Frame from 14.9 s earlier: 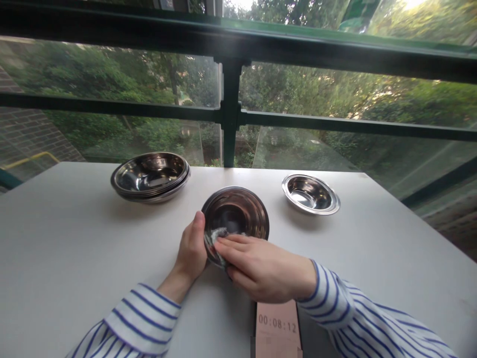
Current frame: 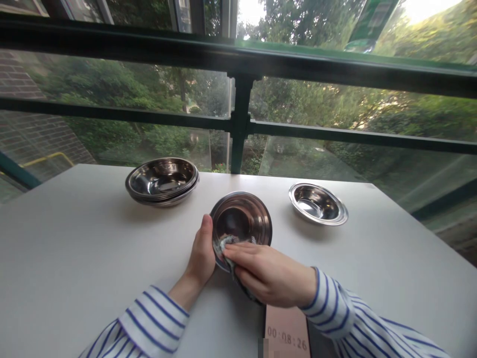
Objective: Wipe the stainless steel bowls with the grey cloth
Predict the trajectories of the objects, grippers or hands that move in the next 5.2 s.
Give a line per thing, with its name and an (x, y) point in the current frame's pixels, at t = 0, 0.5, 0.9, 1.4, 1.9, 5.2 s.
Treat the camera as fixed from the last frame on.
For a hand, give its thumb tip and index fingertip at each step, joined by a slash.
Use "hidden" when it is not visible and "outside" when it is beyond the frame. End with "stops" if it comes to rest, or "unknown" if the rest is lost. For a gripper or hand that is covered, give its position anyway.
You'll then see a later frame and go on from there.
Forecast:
grey cloth: (230, 248) (249, 234) (225, 247) (235, 248) (227, 247) (235, 255)
right hand: (238, 272)/(224, 272) (253, 258)/(253, 261) (236, 271)/(223, 269) (242, 270)/(234, 270) (237, 272)/(224, 270) (244, 277)/(233, 270)

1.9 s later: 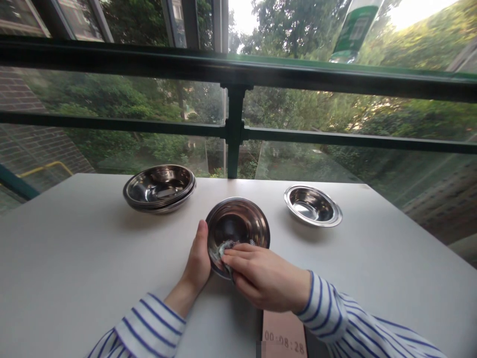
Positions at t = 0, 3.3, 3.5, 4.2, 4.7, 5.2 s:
stainless steel bowl: (238, 238) (239, 237) (238, 236) (239, 238) (236, 240) (239, 248)
grey cloth: (225, 253) (234, 260) (222, 263) (240, 264) (230, 272) (249, 236)
left hand: (202, 219)/(228, 216) (206, 220)/(230, 217) (205, 219)/(228, 216) (205, 214)/(225, 210) (206, 212)/(227, 208) (211, 217)/(238, 219)
right hand: (236, 277)/(223, 276) (242, 282)/(231, 275) (235, 283)/(224, 272) (244, 282)/(231, 274) (244, 286)/(227, 275) (248, 247)/(240, 229)

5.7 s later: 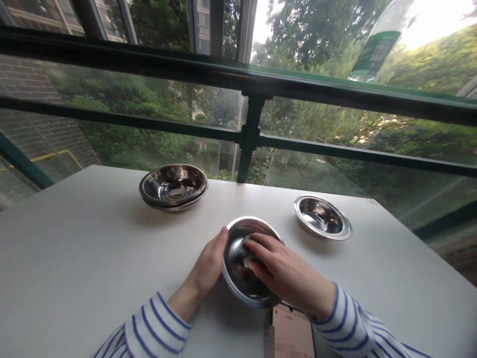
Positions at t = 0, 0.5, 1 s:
left hand: (231, 228)/(245, 228) (230, 229)/(237, 240) (231, 230)/(236, 242)
right hand: (251, 264)/(241, 245) (257, 257)/(250, 256) (246, 259)/(245, 260)

